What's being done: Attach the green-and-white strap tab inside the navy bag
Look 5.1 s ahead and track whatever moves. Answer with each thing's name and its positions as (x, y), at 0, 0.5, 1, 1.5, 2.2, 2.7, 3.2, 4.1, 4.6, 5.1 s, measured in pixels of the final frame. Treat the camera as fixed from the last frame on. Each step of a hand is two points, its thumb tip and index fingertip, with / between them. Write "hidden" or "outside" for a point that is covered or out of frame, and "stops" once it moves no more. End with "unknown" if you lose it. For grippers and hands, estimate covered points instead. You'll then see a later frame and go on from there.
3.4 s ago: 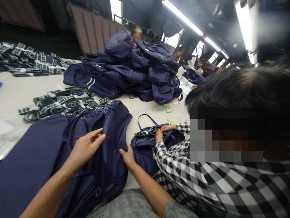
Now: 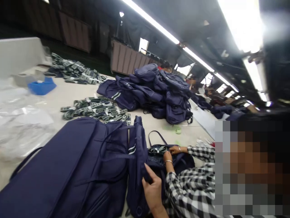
navy bag with striped lining: (138, 167) (141, 161) (145, 146) (140, 162) (142, 165) (143, 164) (141, 163) (138, 167) (142, 171) (136, 169)
right hand: (144, 177)/(144, 164) (151, 171)/(150, 162) (153, 164)/(150, 163) (149, 146)/(150, 142) (137, 136)/(138, 135) (137, 162)/(139, 166) (132, 199)/(136, 202) (164, 149)/(165, 137) (161, 154)/(160, 142) unknown

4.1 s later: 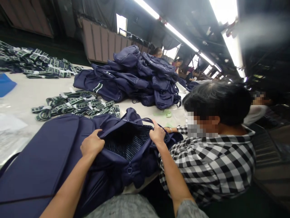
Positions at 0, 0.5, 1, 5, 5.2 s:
navy bag with striped lining: (129, 150) (132, 152) (127, 151) hidden (128, 140)
left hand: (100, 140)/(101, 130) (109, 144)/(115, 138) (108, 141)/(108, 135) unknown
right hand: (152, 130)/(152, 120) (150, 135)/(148, 125) unknown

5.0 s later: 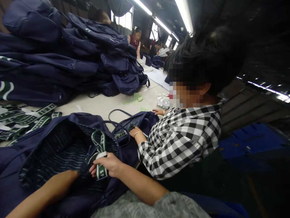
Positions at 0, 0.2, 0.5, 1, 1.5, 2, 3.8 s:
navy bag with striped lining: hidden (78, 157) (72, 165) (70, 165) (70, 165) (70, 165) hidden
folded green-and-white strap: (99, 154) (101, 152) (104, 149) (97, 156) (97, 152) (98, 163) hidden

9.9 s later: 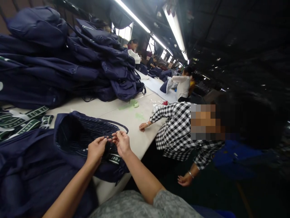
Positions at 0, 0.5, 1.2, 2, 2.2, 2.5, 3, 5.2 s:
navy bag with striped lining: (88, 145) (96, 145) (82, 150) (79, 154) (81, 152) (83, 149) (91, 144) (91, 150)
folded green-and-white strap: (113, 157) (109, 152) (101, 166) (101, 172) (101, 173) (103, 167) (97, 155) (104, 157)
left hand: (108, 138)/(108, 137) (102, 138)/(101, 138) (91, 144)/(95, 142) (91, 149)/(95, 145) (91, 147)/(95, 144) (90, 143)/(95, 142) (79, 141)/(87, 139) (101, 163)/(97, 167)
right hand: (118, 131)/(119, 133) (124, 130)/(124, 132) (128, 124)/(127, 123) (131, 126)/(131, 127) (133, 125)/(133, 126) (111, 135)/(110, 135) (107, 149)/(106, 150) (105, 131)/(106, 127)

